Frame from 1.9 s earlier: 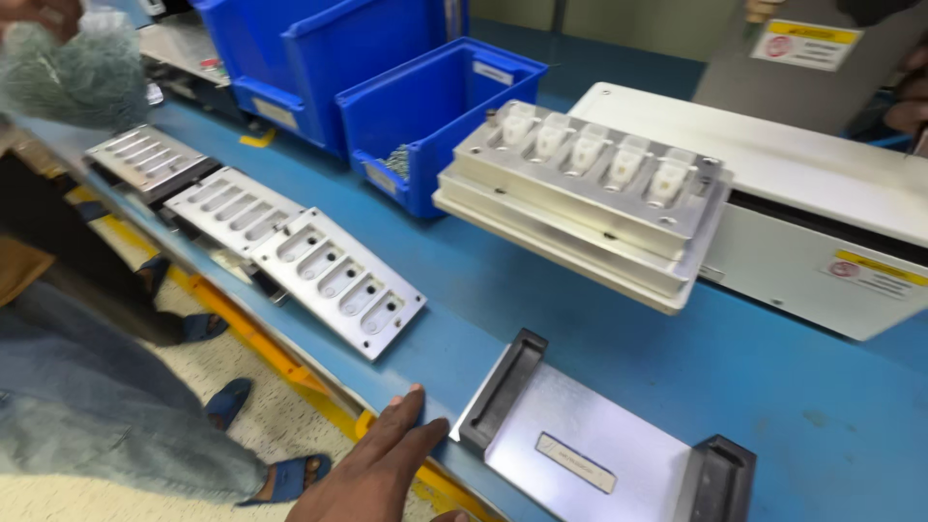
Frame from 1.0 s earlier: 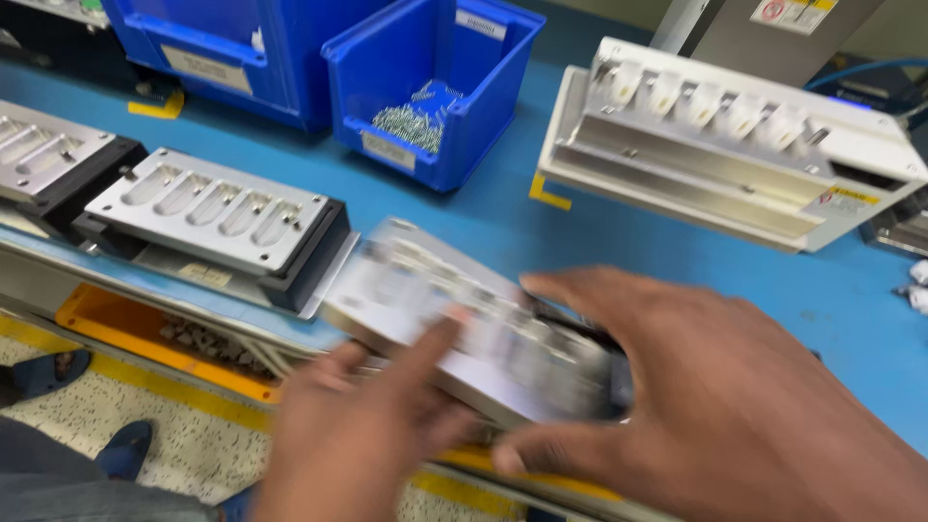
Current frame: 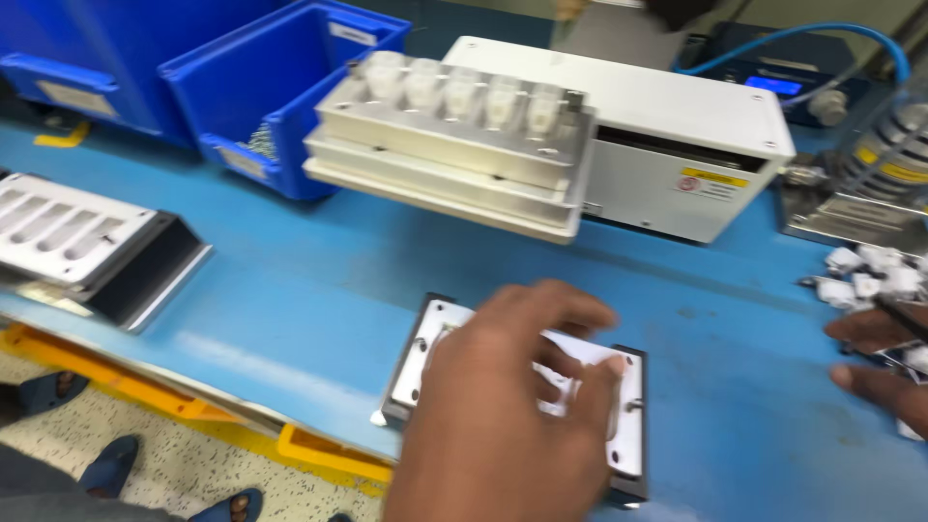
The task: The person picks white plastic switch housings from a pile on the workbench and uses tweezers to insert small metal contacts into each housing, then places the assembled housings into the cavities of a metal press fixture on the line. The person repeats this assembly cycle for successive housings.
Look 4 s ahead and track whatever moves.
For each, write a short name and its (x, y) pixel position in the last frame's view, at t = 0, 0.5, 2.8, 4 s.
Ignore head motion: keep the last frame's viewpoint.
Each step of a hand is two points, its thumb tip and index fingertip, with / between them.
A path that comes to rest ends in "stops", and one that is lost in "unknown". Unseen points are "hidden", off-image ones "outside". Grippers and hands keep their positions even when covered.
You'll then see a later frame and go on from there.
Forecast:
left hand: (615, 370)/(606, 328) (855, 371)/(794, 340) (500, 364)/(521, 306) (555, 398)/(558, 339)
right hand: (794, 381)/(793, 336) (797, 418)/(803, 361) (781, 348)/(799, 341) (664, 345)/(681, 332)

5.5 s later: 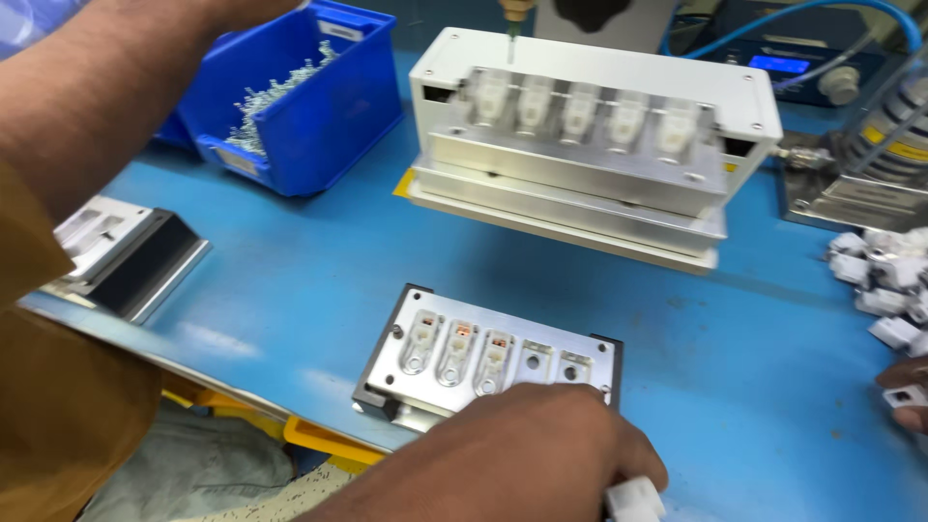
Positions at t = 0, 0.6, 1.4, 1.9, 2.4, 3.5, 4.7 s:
five-cavity metal fixture plate with white housings: (580, 128) (580, 128) (580, 128) (580, 128) (580, 128) (580, 128) (452, 103)
black tweezers: hidden (726, 338) (771, 316) (725, 294) (649, 289) (560, 270) (644, 66)
white plastic switch housing: (634, 500) (566, 362) (562, 369) stops
white plastic switch housing: (906, 402) (587, 373) stops
left hand: (602, 516)/(651, 479) (576, 386)/(582, 345) (593, 413)/(593, 372) (578, 393)/(568, 347) (545, 391)/(538, 349) (481, 368)/(477, 320) (392, 87)/(379, 125)
right hand: (836, 369)/(847, 356) (638, 371)/(657, 372) (775, 327)/(773, 314) (701, 304)/(702, 291) (647, 294)/(644, 281) (550, 282)/(548, 270) (513, 160)/(554, 91)

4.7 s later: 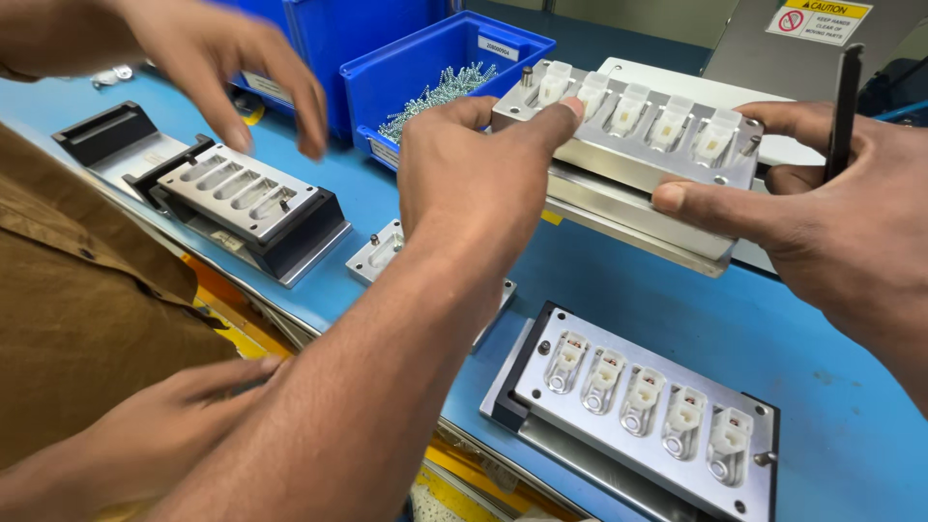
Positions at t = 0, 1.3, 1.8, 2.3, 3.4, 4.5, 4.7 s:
five-cavity metal fixture plate: (644, 407) (657, 410) (742, 260) (625, 120) (625, 131) stops
five-cavity metal fixture plate with white housings: (628, 133) (118, 115) (118, 115) (118, 115) (118, 115) hidden hidden
five-cavity metal fixture plate: (399, 261) (399, 261) (399, 261) (399, 261) (399, 261) (365, 291) (472, 366)
black tweezers: (842, 123) (771, 428) (768, 232) (766, 57) hidden (473, 281) (744, 403)
white plastic switch housing: (567, 357) (599, 372) (635, 190) (556, 81) (551, 92) stops
white plastic switch housing: (603, 376) (627, 386) (692, 213) (591, 90) (588, 104) stops
white plastic switch housing: (642, 394) (662, 401) (760, 236) (632, 100) (627, 115) stops
white plastic switch housing: (684, 415) (708, 423) (845, 265) (679, 109) (668, 127) stops
white plastic switch housing: (729, 435) (741, 440) (902, 291) (724, 117) (713, 139) stops
left hand: (573, 111)/(537, 143) (345, 218)/(362, 220) (590, 251)/(581, 237) (541, 91)/(538, 116) (439, 464)/(409, 387) (404, 304)/(368, 297) (504, 352)/(452, 298)
right hand: (668, 197)/(718, 134) (651, 368)/(691, 328) (722, 314)/(781, 254) (663, 213)/(733, 134) (764, 231)/(811, 189) (463, 382)/(505, 291) (613, 497)/(634, 345)

